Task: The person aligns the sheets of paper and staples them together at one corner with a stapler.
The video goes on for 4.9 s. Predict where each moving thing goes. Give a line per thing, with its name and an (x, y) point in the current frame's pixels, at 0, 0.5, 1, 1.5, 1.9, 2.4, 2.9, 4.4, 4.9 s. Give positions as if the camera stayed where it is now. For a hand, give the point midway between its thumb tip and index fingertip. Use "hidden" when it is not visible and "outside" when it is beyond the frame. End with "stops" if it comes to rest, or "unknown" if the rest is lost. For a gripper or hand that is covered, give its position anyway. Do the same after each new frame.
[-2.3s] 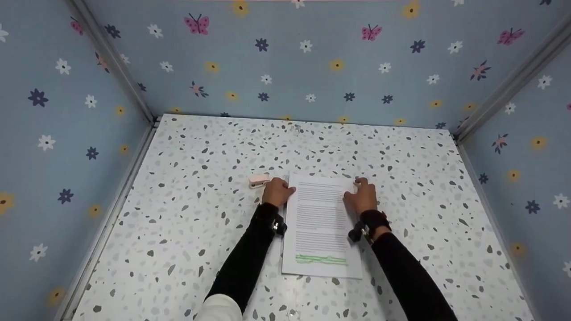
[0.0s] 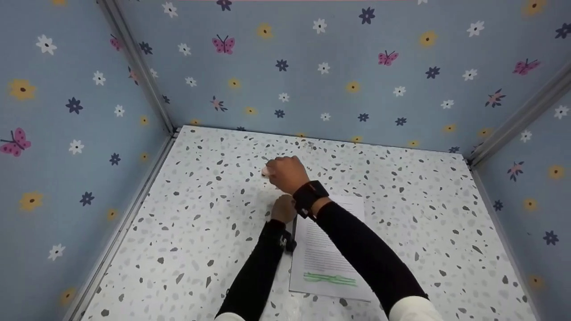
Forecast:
small pink stapler: (267, 172) (355, 161) (381, 203) (379, 209) (381, 212) (382, 213) (376, 213) (367, 201) (367, 205)
right hand: (263, 168) (347, 158) (375, 199) (374, 205) (374, 207) (373, 208) (366, 207) (358, 196) (360, 201)

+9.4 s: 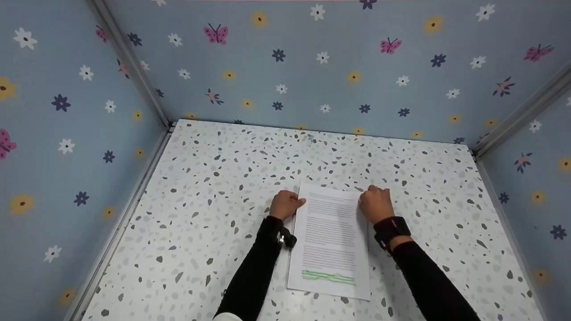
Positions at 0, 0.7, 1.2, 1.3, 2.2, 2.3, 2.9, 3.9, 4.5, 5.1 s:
right hand: (357, 196) (356, 196) (356, 194) (355, 194) (358, 199) (358, 199) (356, 194) (403, 199) (402, 203) (391, 182)

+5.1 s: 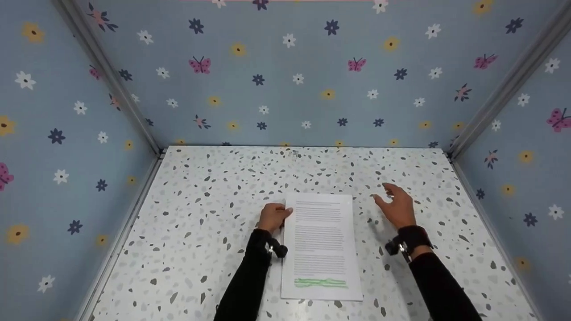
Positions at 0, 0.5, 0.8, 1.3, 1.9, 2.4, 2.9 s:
stack of printed paper sheets with green highlighting: (320, 244) (320, 239) (317, 241) (313, 233) (306, 223) (308, 225) (309, 229)
left hand: (285, 207) (282, 203) (280, 200) (277, 204) (270, 196) (273, 201) (272, 206)
right hand: (372, 186) (341, 205) (338, 217) (333, 206) (325, 199) (332, 200) (332, 205)

